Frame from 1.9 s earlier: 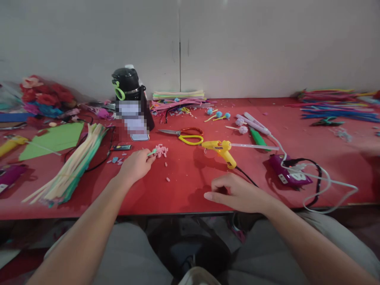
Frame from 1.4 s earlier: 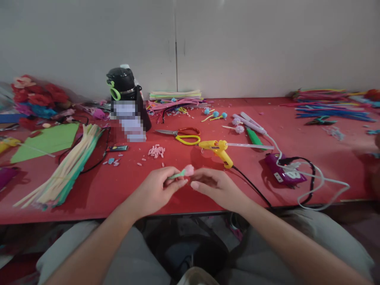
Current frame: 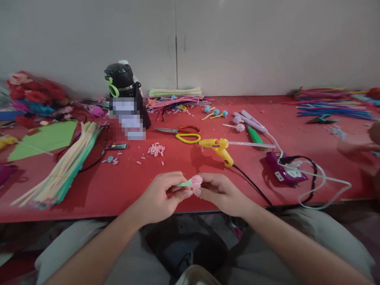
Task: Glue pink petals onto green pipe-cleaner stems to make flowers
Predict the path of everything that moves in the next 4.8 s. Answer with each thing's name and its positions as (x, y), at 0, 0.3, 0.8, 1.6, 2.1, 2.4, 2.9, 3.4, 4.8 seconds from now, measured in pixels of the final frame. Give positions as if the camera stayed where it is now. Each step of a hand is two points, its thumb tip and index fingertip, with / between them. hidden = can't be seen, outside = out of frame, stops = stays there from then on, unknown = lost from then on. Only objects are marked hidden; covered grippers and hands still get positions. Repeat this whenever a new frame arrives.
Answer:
pink flower on green pipe-cleaner stem: (191, 182) (192, 183) (192, 182) (186, 172) (187, 173) (187, 175) (187, 176) (188, 178) (179, 171)
left hand: (191, 188)/(177, 197) (191, 190)/(178, 198) (189, 187)/(176, 196) (179, 177)/(176, 187) (180, 179)/(177, 188) (180, 180)/(178, 188) (180, 179)/(175, 191) (181, 180)/(176, 193) (173, 174)/(169, 184)
right hand: (193, 190)/(192, 193) (193, 190)/(193, 194) (192, 187)/(196, 193) (197, 174)/(198, 180) (193, 174)/(194, 179) (193, 174)/(194, 180) (194, 174)/(199, 182) (192, 180)/(191, 175) (225, 161)/(234, 174)

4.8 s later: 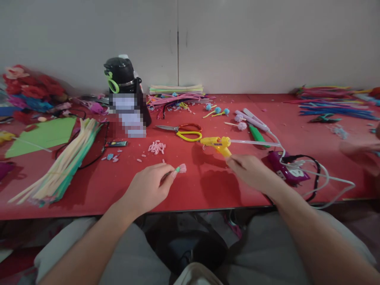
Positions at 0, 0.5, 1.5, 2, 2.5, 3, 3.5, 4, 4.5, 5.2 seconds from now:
pink flower on green pipe-cleaner stem: (180, 169) (178, 170) (175, 170) (174, 169) (137, 147) (140, 147) (138, 150) (152, 150) (190, 172) (193, 177)
yellow hot glue gun: (220, 145) (219, 145) (208, 167) (209, 166) (225, 141) stops
left hand: (175, 172)/(170, 183) (172, 172)/(171, 179) (169, 173)/(168, 179) (169, 172)/(165, 181) (139, 155)/(134, 159) (139, 155)/(137, 158) (142, 161)/(137, 161) (157, 159)/(147, 165) (190, 181)/(183, 186) (194, 183)/(190, 191)
right hand: (227, 160)/(236, 172) (213, 154)/(217, 155) (205, 178)/(209, 182) (206, 178)/(211, 183) (219, 151)/(225, 153) (222, 152)/(236, 148) (222, 163)/(242, 173) (201, 176)/(203, 181) (193, 183)/(189, 185) (194, 183)/(193, 189)

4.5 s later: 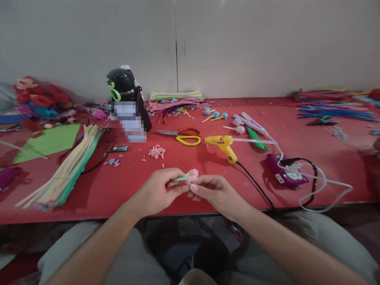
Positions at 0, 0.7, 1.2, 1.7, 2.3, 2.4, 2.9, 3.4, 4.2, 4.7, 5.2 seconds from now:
pink flower on green pipe-cleaner stem: (188, 177) (191, 181) (191, 181) (189, 177) (191, 178) (191, 178) (191, 179) (192, 183) (181, 174) (177, 172) (173, 170)
yellow hot glue gun: (222, 144) (222, 144) (222, 144) (222, 144) (222, 144) (222, 144) (222, 144) (222, 144) (222, 144) (218, 145) (204, 169)
left hand: (188, 185)/(182, 190) (192, 187)/(188, 195) (192, 188)/(187, 194) (184, 181)/(182, 185) (185, 182)/(181, 188) (185, 182)/(181, 189) (185, 183)/(181, 191) (187, 185)/(185, 191) (176, 177)/(176, 179) (171, 174)/(173, 176) (166, 173)/(166, 177)
right hand: (190, 187)/(188, 189) (192, 187)/(192, 193) (192, 186)/(194, 191) (201, 172)/(204, 180) (195, 175)/(196, 182) (195, 175)/(196, 182) (195, 177)/(201, 184) (194, 185)/(195, 181) (222, 163)/(233, 176) (214, 153)/(220, 156) (202, 180)/(199, 181)

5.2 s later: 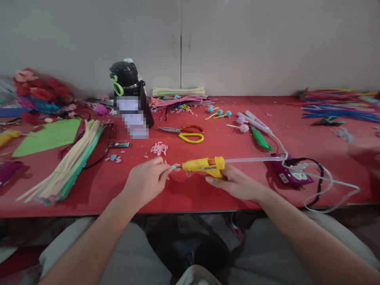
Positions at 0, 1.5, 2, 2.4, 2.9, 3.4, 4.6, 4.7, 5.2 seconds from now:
pink flower on green pipe-cleaner stem: (175, 167) (170, 163) (151, 145) (164, 145) (164, 145) (163, 143) (197, 175) (201, 186) (202, 187)
yellow hot glue gun: (208, 166) hidden (226, 142) stops
left hand: (169, 169)/(168, 174) (165, 164)/(163, 169) (149, 150)/(144, 156) (161, 149)/(159, 153) (159, 150)/(161, 147) (161, 149)/(159, 151) (191, 180)/(197, 174) (190, 184)/(199, 178) (194, 189)/(195, 190)

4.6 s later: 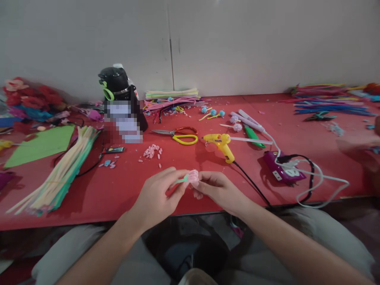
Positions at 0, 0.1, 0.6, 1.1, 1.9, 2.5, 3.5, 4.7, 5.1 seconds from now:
pink flower on green pipe-cleaner stem: (189, 178) (193, 189) (194, 190) (197, 191) (197, 194) (186, 179) stops
left hand: (183, 183)/(189, 177) (182, 187)/(192, 181) (186, 193)/(188, 193) (187, 195)/(189, 198) (183, 197)/(186, 201) (176, 182)/(173, 190) (179, 183)/(176, 188) stops
right hand: (191, 183)/(194, 190) (189, 189)/(196, 194) (194, 190)/(196, 190) (193, 192)/(196, 193) (195, 196)/(197, 199) (199, 175)/(203, 180) (190, 177)/(196, 186) (190, 178)/(197, 186) (192, 180)/(192, 174)

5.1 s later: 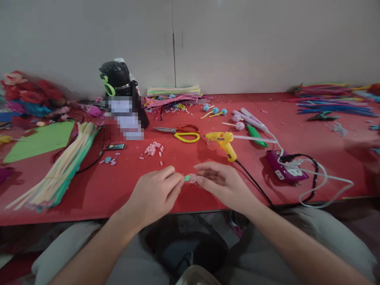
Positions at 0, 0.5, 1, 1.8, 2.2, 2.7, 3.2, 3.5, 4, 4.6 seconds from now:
pink flower on green pipe-cleaner stem: (189, 178) (191, 180) (192, 182) (191, 182) (183, 172) (176, 169) (175, 170) (174, 170) (174, 169) (147, 148)
yellow hot glue gun: (223, 141) (223, 141) (223, 141) (223, 141) (223, 141) (216, 152) (208, 168) (208, 168) (209, 168) (225, 140)
left hand: (181, 181)/(179, 186) (183, 181)/(184, 186) (183, 183)/(183, 188) (183, 183)/(182, 188) (172, 174)/(175, 176) (168, 171)/(170, 172) (168, 172)/(169, 173) (168, 171)/(168, 174) (167, 171)/(167, 173) (143, 154)/(141, 153)
right hand: (195, 178)/(194, 171) (193, 180)/(193, 178) (193, 182)/(193, 182) (193, 183)/(193, 181) (227, 157)/(243, 161) (209, 163)/(209, 164) (201, 178)/(192, 173) (201, 179)/(190, 170) (201, 178)/(190, 169) (216, 148)/(221, 150)

